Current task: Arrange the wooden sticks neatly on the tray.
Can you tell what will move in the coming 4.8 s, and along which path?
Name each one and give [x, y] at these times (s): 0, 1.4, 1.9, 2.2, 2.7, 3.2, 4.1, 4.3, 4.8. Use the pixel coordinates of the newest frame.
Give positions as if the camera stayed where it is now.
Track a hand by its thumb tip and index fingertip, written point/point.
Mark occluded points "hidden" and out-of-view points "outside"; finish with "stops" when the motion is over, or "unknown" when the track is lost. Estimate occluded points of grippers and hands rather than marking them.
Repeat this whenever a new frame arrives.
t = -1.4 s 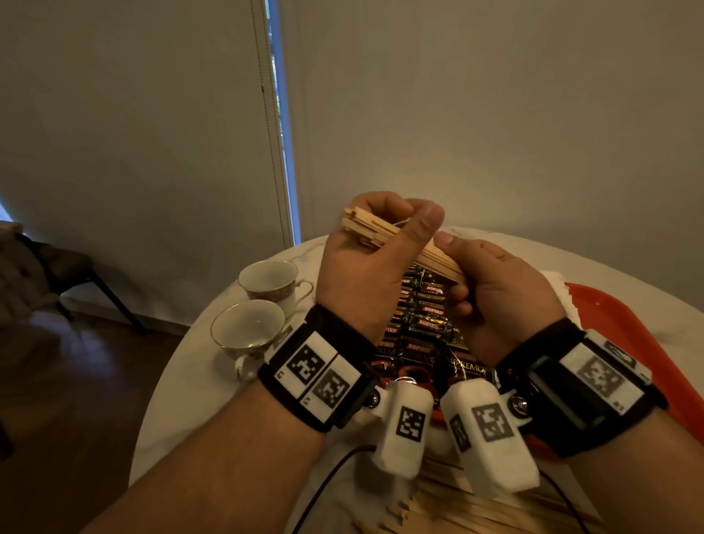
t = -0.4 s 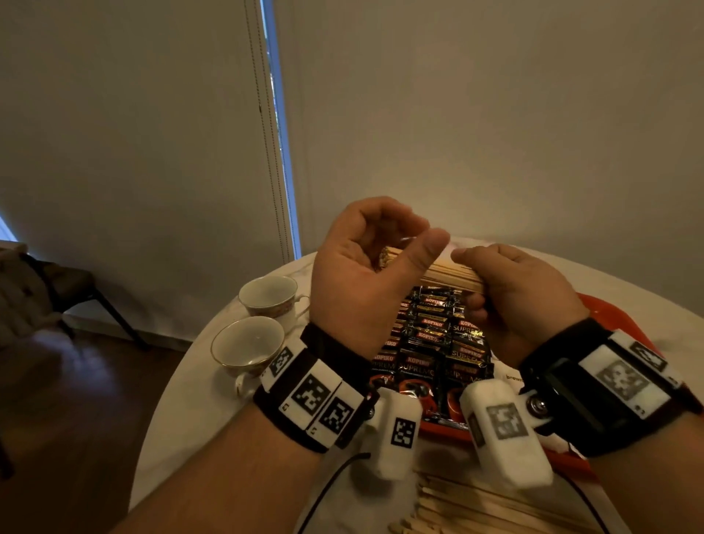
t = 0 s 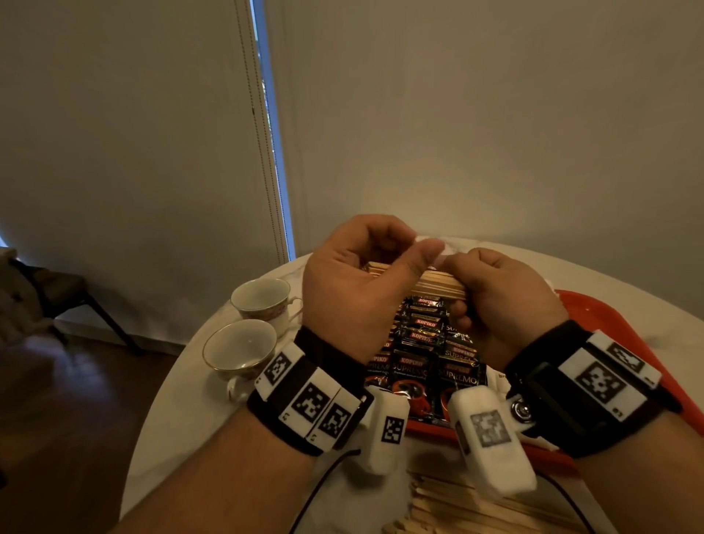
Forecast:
bundle of wooden sticks: [422, 282] [385, 277] [521, 274] [648, 361] [638, 405] [645, 413] [652, 408] [655, 411] [660, 413]
left hand: [431, 248]/[412, 239] [409, 250]/[416, 271] [417, 238]/[431, 266] [421, 263]/[425, 273] [426, 275]/[427, 280] [560, 328]/[562, 336] [670, 468]/[644, 418] [675, 468]/[647, 420] [678, 473]/[640, 424]
right hand: [436, 256]/[453, 271] [389, 321]/[438, 307] [510, 294]/[530, 298] [625, 364]/[656, 371] [605, 396]/[656, 386] [646, 397]/[634, 389] [650, 354]/[603, 345] [643, 351]/[600, 342] [631, 348]/[591, 335]

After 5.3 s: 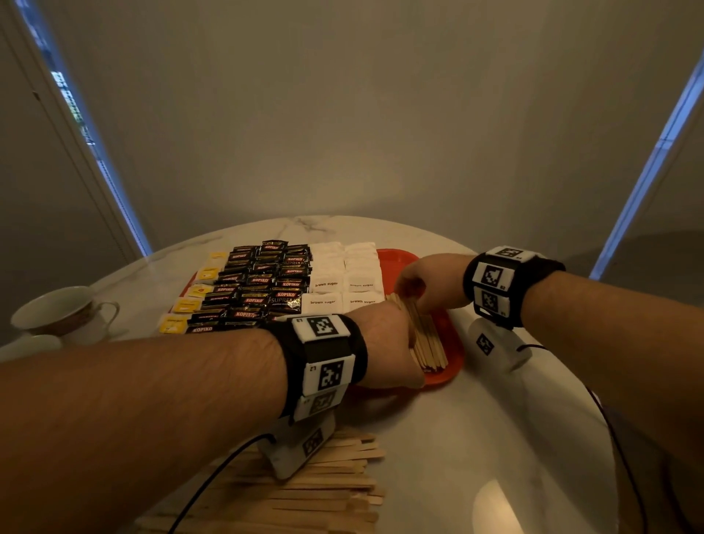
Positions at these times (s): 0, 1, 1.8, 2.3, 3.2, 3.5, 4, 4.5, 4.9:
bundle of wooden sticks: hidden [233, 488] [223, 392] [248, 317] [216, 248] [187, 293] [168, 261] [174, 256] [178, 257]
left hand: [423, 373]/[409, 352] outside/[208, 453] [173, 414]/[181, 363] [211, 267]/[233, 233] [145, 215]/[241, 240] [195, 232]/[234, 265] [153, 215]/[173, 241] [163, 225]/[164, 233] [152, 222]/[164, 223]
right hand: [417, 306]/[396, 292] outside/[254, 439] [226, 410]/[235, 407] [190, 315]/[214, 325] [167, 271]/[192, 288] [166, 339]/[151, 326] [197, 236]/[213, 255] [198, 224]/[218, 242] [191, 222]/[215, 243]

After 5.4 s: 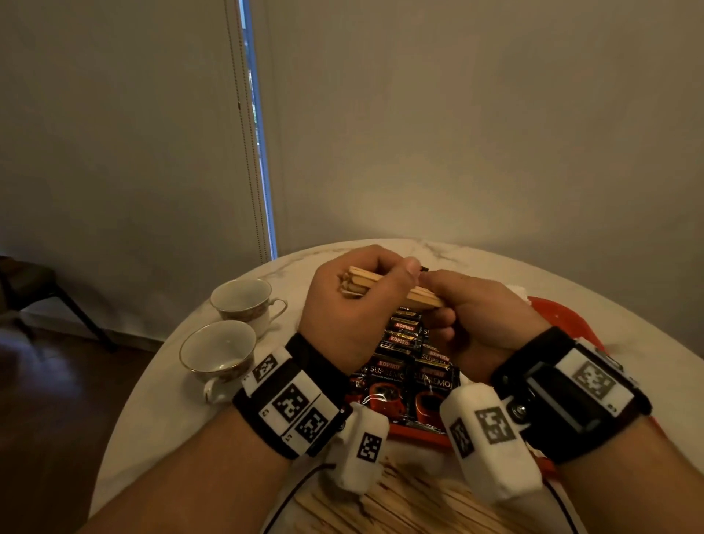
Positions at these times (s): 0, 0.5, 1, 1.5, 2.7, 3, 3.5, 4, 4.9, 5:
bundle of wooden sticks: [398, 291] [380, 298] [556, 288] [550, 342] [549, 342] [551, 342] [549, 341] [548, 341] [557, 331] [557, 331]
left hand: [412, 261]/[411, 281] [394, 277]/[394, 294] [389, 271]/[394, 286] [434, 298]/[434, 308] [564, 359]/[563, 341] [581, 372]/[556, 338] [580, 388]/[554, 335] [589, 382]/[558, 340] outside/[358, 485] [337, 508]/[361, 471]
right hand: [412, 275]/[408, 285] [389, 326]/[423, 323] [539, 292]/[550, 298] [532, 333]/[560, 330] [590, 321]/[562, 312] [586, 330]/[567, 319] [583, 369]/[562, 333] [571, 359]/[561, 334] outside/[420, 495] outside/[419, 490]

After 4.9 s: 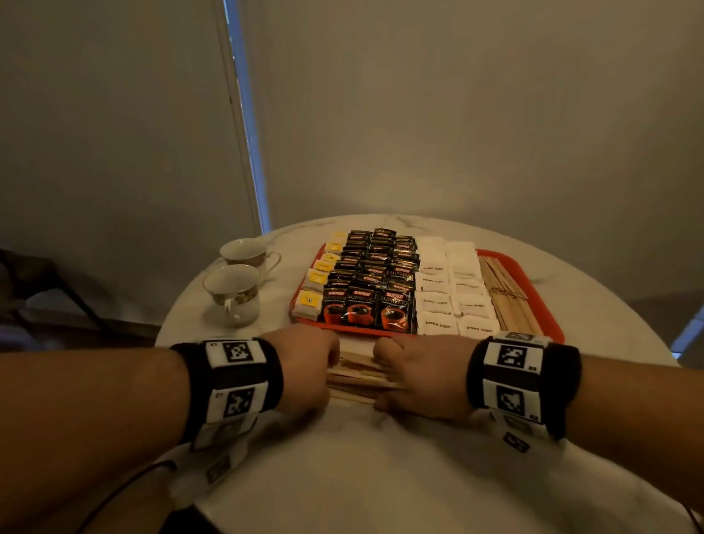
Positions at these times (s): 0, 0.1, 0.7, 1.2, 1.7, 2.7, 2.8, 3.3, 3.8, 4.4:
bundle of wooden sticks: [359, 372] [355, 366] [382, 293] [384, 265] [412, 214] [362, 241] [361, 242] [356, 216] [368, 219] [364, 217]
left hand: [325, 393]/[337, 363] [322, 374]/[339, 354] [367, 259]/[368, 260] [372, 228]/[365, 196] [371, 163]/[394, 191] [384, 204]/[393, 223] [370, 196]/[370, 233] [362, 191]/[367, 202] [329, 182]/[354, 195] [339, 179]/[348, 182]
right hand: [370, 403]/[380, 365] [370, 390]/[379, 362] [378, 309]/[378, 312] [371, 283]/[369, 283] [381, 191]/[392, 217] [346, 275]/[340, 268] [342, 269]/[341, 271] [377, 200]/[390, 214] [385, 191]/[393, 200] [378, 193]/[386, 210]

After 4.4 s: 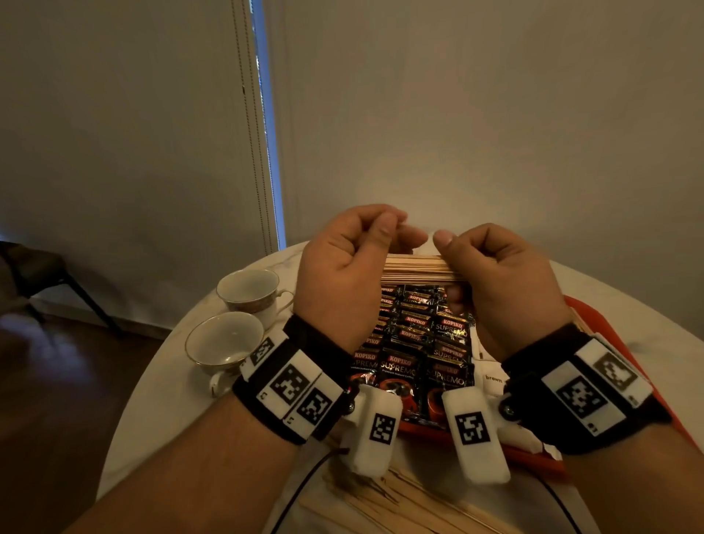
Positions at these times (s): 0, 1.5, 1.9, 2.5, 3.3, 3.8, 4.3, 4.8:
bundle of wooden sticks: [421, 270] [666, 428] [654, 428] [665, 433] [667, 430] [671, 431] stops
left hand: [391, 217]/[401, 217] [625, 349]/[580, 351] [618, 424]/[602, 389] [647, 430]/[606, 383] [653, 442]/[626, 379] [654, 441]/[634, 371] [650, 443]/[625, 385] [656, 418]/[637, 378]
right hand: [443, 234]/[452, 259] [613, 364]/[643, 376] [597, 388]/[618, 383] [660, 394]/[656, 382] [675, 438]/[655, 412] [676, 439]/[657, 409] [667, 417]/[650, 395] [652, 382]/[642, 375]

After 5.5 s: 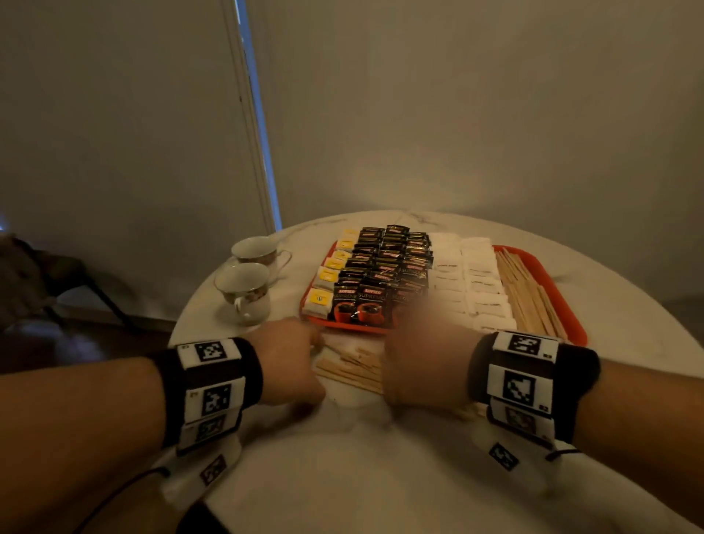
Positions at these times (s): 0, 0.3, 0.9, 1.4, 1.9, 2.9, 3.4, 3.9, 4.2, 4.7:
bundle of wooden sticks: [368, 372] [369, 375] [368, 367] [356, 365] [366, 306] [445, 197] [466, 190] [415, 215] [381, 258] [352, 223]
left hand: [320, 393]/[327, 353] [336, 378]/[342, 348] [337, 370]/[364, 336] [315, 351]/[335, 342] [318, 297]/[330, 270] [418, 223]/[430, 235] [400, 246]/[410, 240] [371, 199]/[411, 234] [385, 208]/[401, 225] [341, 185]/[354, 201]
right hand: [380, 398]/[393, 366] [374, 391]/[379, 362] [381, 378]/[366, 354] [379, 386]/[360, 361] [354, 305]/[354, 302] [407, 165]/[418, 184] [430, 152]/[434, 193] [363, 196]/[381, 222] [348, 275]/[352, 278] [366, 210]/[368, 230]

